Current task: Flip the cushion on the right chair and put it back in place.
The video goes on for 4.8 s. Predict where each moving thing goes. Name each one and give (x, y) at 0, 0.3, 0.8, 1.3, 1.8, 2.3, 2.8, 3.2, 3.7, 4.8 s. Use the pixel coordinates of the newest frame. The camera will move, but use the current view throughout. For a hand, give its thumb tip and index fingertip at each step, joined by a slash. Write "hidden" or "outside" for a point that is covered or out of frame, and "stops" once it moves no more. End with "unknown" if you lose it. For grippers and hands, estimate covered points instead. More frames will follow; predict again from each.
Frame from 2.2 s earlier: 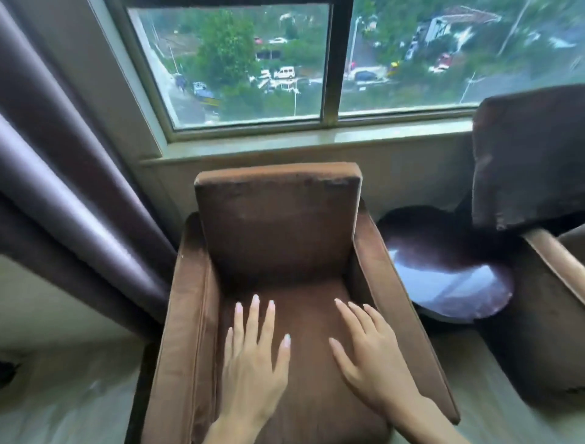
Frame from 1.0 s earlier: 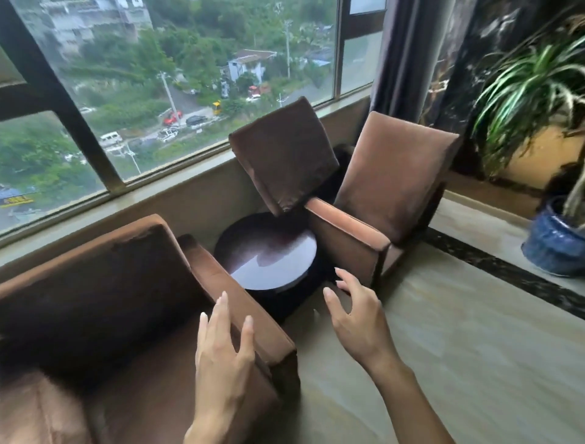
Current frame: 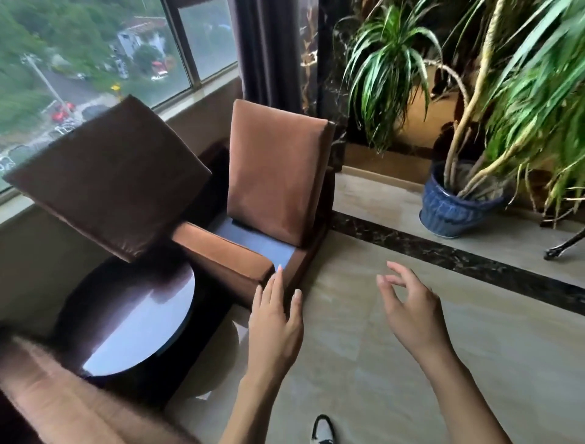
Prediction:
thick brown seat cushion: (277, 172) (277, 172) (277, 172) (277, 172) (277, 172) (277, 172) (274, 177) (250, 195) (255, 197) (252, 201)
left hand: (295, 289)/(280, 267) (330, 223)/(313, 203) (352, 143)/(335, 132) (288, 126)/(272, 124) (265, 106)/(250, 108) (284, 94)/(270, 99) (293, 106)/(278, 113) (281, 124)/(264, 138) (278, 125)/(266, 135) (274, 126)/(257, 133)
right hand: (380, 279)/(386, 264) (400, 217)/(405, 210) (400, 129)/(399, 130) (323, 107)/(323, 108) (289, 89)/(289, 89) (283, 92)/(280, 95) (282, 112)/(269, 106) (266, 120)/(249, 121) (254, 118)/(235, 130) (239, 121)/(228, 129)

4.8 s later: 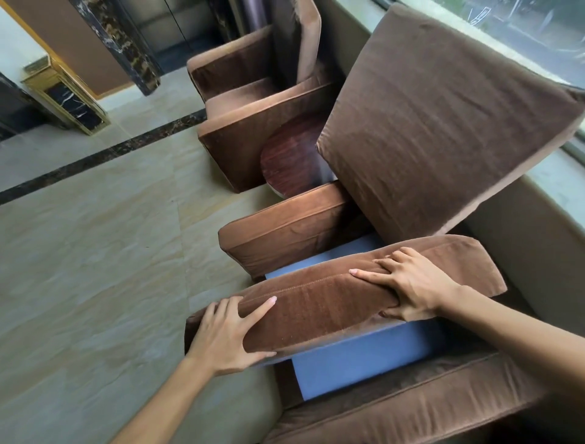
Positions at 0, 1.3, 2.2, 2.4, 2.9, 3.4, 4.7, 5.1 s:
thick brown seat cushion: (334, 302) (330, 306) (321, 321) (328, 319) (317, 316) (291, 328) (262, 333) (279, 334)
left hand: (276, 352)/(272, 294) (216, 239)/(258, 216) (248, 232)/(280, 214) (271, 226)/(286, 214) (232, 242)/(246, 229) (195, 254)/(212, 242) (165, 319)/(175, 302) (180, 325)/(190, 308)
right hand: (380, 315)/(352, 266) (255, 353)/(295, 320) (274, 305)/(320, 313) (290, 294)/(328, 316) (248, 315)/(282, 334) (203, 331)/(236, 348) (167, 376)/(181, 383) (184, 376)/(194, 385)

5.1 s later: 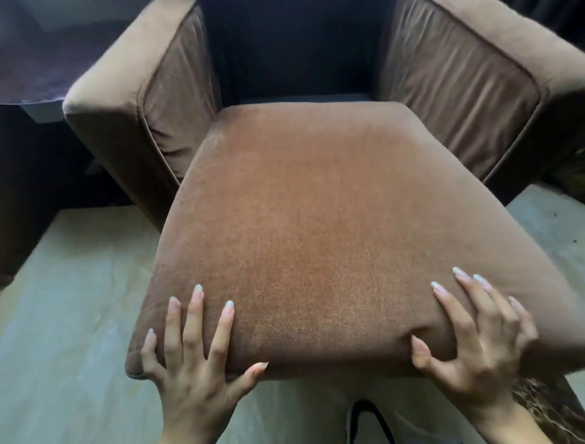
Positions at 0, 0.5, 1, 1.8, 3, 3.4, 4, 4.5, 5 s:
thick brown seat cushion: (324, 224) (322, 217) (318, 217) (323, 212) (323, 218) (324, 206) (314, 168) (318, 147) (315, 153)
left hand: (259, 345)/(224, 299) (274, 321)/(247, 283) (278, 178)/(256, 157) (271, 202)/(256, 183) (271, 310)/(258, 287) (276, 269)/(267, 249) (278, 202)/(271, 189) (278, 177)/(270, 166) (256, 173)/(247, 156)
right hand: (414, 321)/(440, 281) (380, 333)/(396, 284) (320, 183)/(341, 155) (326, 192)/(345, 173) (379, 309)/(388, 284) (374, 267)/(383, 249) (360, 197)/(369, 186) (351, 175)/(359, 162) (373, 165)/(382, 143)

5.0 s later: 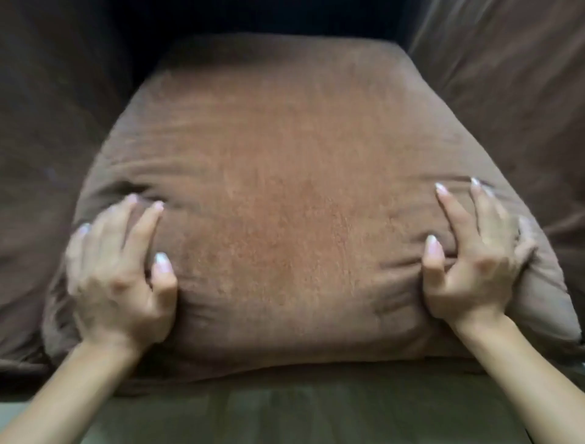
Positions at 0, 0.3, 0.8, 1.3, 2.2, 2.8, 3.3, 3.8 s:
thick brown seat cushion: (302, 179) (300, 173) (313, 166) stops
left hand: (163, 247)/(151, 201) (157, 256)/(143, 207) outside/(150, 413) unknown
right hand: (430, 231)/(445, 183) (436, 241)/(447, 192) (530, 395)/(510, 315) unknown

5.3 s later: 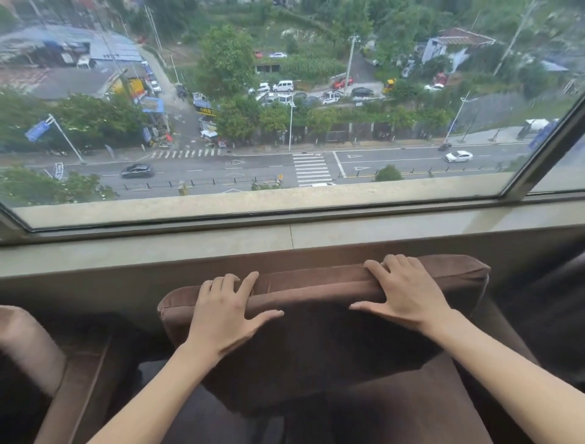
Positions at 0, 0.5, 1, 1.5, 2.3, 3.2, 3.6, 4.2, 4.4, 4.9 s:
wrinkled brown back cushion: (320, 330) (366, 394) outside (482, 374) (444, 359) (428, 378) (435, 386) (433, 379) (435, 374) (421, 321)
left hand: (277, 308)/(250, 275) outside/(304, 388) outside (549, 401)/(465, 347) (482, 366)/(438, 335) (439, 400)/(403, 371) (449, 426)/(420, 393) (441, 426)/(427, 408) (439, 440)/(431, 431) outside/(420, 441)
right hand: (351, 302)/(374, 269) (496, 421)/(502, 355) outside outside (549, 365)/(561, 343) (503, 389)/(525, 374) (519, 412)/(538, 392) (527, 412)/(545, 385) (510, 428)/(547, 413) outside/(481, 426)

